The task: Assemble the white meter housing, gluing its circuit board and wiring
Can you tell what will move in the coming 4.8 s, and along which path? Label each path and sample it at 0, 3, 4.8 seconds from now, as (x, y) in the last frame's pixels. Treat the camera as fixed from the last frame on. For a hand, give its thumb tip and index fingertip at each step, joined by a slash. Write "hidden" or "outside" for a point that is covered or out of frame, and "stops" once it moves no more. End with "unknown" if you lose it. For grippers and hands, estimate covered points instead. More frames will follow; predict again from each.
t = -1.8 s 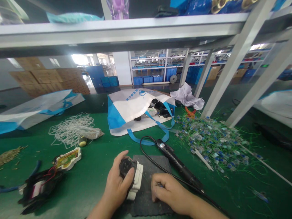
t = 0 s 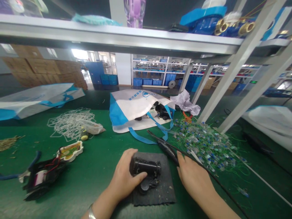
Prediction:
black plastic meter body: (147, 172) (157, 174) (163, 178)
left hand: (142, 170)/(137, 151) (156, 190)/(151, 169) (151, 191)/(156, 169)

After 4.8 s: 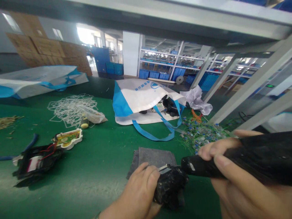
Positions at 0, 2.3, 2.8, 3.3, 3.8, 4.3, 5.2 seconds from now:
black plastic meter body: (171, 185) (166, 185) (167, 185) (162, 175) (155, 173) (150, 164) (151, 170)
white meter housing with circuit board: (163, 169) (165, 167) (164, 166) (161, 171) (159, 176) (156, 181) hidden
black electric screwdriver: hidden hidden hidden (252, 144) (182, 147) (198, 163) (198, 163)
left hand: (155, 197)/(163, 174) (158, 197)/(173, 176) (159, 196)/(171, 174) (154, 189)/(156, 162) (150, 178)/(149, 155) (147, 165)/(143, 156) (143, 152)/(149, 161)

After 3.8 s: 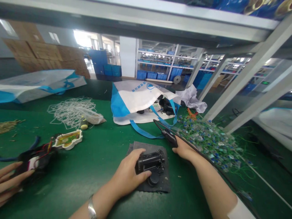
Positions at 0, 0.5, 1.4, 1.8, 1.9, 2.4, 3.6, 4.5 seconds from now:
black plastic meter body: (151, 166) (146, 158) (145, 162) (143, 160) (143, 158) (148, 156) (145, 155) (145, 149)
white meter housing with circuit board: (154, 169) (151, 173) hidden hidden hidden hidden hidden (148, 164)
black electric screwdriver: (175, 142) (184, 155) stops
left hand: (146, 171)/(145, 151) (143, 159)/(140, 152) (137, 146)/(143, 154) (139, 151)/(139, 156) (129, 141)/(128, 143) (92, 113)/(94, 112) (141, 158)/(137, 149) (133, 153)/(126, 141)
right hand: (174, 148)/(173, 139) (183, 179)/(181, 177) (145, 158)/(144, 165) (145, 159)/(141, 154) (150, 154)/(148, 150) (158, 145)/(156, 139) (164, 155)/(156, 148) (152, 149)/(149, 140)

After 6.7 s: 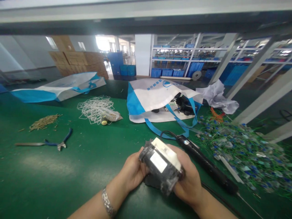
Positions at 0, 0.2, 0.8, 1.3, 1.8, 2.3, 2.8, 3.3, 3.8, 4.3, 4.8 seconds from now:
black plastic meter body: hidden (155, 170) (163, 151) (168, 146) (167, 146) (168, 147) (169, 151) (161, 155) (152, 153) (143, 146) (151, 154)
white meter housing with circuit board: hidden (160, 156) (164, 142) (162, 160) (162, 160) (162, 161) (168, 166) (169, 159) (167, 161) (163, 157) (164, 165)
left hand: (148, 151)/(151, 152) (148, 151)/(152, 151) (144, 148)/(149, 153) (98, 120)/(106, 118) (95, 97)/(100, 107) (105, 95)/(101, 99) (162, 158)/(164, 142) (156, 159)/(155, 146) (151, 156)/(151, 145) (144, 146)/(146, 140) (151, 157)/(153, 146)

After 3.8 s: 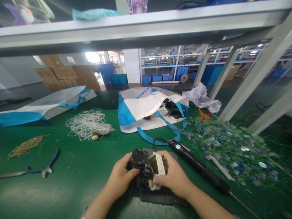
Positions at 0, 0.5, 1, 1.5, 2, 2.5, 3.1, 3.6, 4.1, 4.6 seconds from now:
black plastic meter body: (140, 165) (130, 159) (139, 168) (131, 159) (132, 154) stops
white meter housing with circuit board: (157, 171) (153, 166) (155, 175) (148, 163) (143, 161) (144, 157) (144, 155) (138, 153) (139, 161) (148, 158)
thin white rubber gasket: hidden hidden hidden (161, 154) (153, 162) (152, 163) (149, 159) (143, 171) (160, 153) (151, 190)
left hand: (142, 168)/(142, 156) (133, 158)/(136, 151) (141, 169)/(143, 157) (134, 154)/(136, 150) (124, 155)/(123, 148) (144, 171)/(148, 175) (145, 162)/(138, 167) (136, 156)/(136, 157) (139, 167)/(134, 170) (150, 185)/(152, 171)
right hand: (152, 183)/(155, 159) (156, 173)/(156, 155) (157, 158)/(154, 157) (175, 145)/(176, 155) (159, 156)/(162, 163) (157, 161)/(158, 163) (151, 167)/(150, 162) (147, 175)/(146, 170) (168, 148)/(168, 144) (157, 193)/(159, 202)

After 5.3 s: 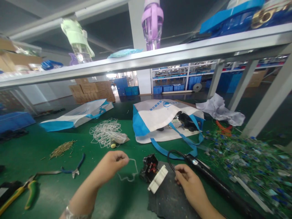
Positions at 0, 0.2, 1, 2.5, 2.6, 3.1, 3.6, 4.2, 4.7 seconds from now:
white meter housing with circuit board: (158, 179) (158, 179) (165, 187) (169, 186) (169, 187) (166, 185) (161, 189) (164, 190) (171, 190)
thin white rubber gasket: (128, 170) (123, 165) (106, 148) stops
left hand: (129, 157)/(126, 162) (106, 136)/(104, 133) (153, 178)/(152, 163) (145, 176)/(146, 164) (147, 175)/(147, 163) (156, 174)/(157, 176) (152, 173)/(154, 173) (152, 176)/(156, 172) (155, 182)/(159, 178)
right hand: (175, 170)/(175, 169) (175, 172)/(174, 170) (169, 177)/(165, 168) (176, 184)/(168, 170) (175, 184)/(168, 170) (169, 191)/(165, 166) (159, 212)/(162, 168) (169, 182)/(165, 168) (170, 170)/(163, 170)

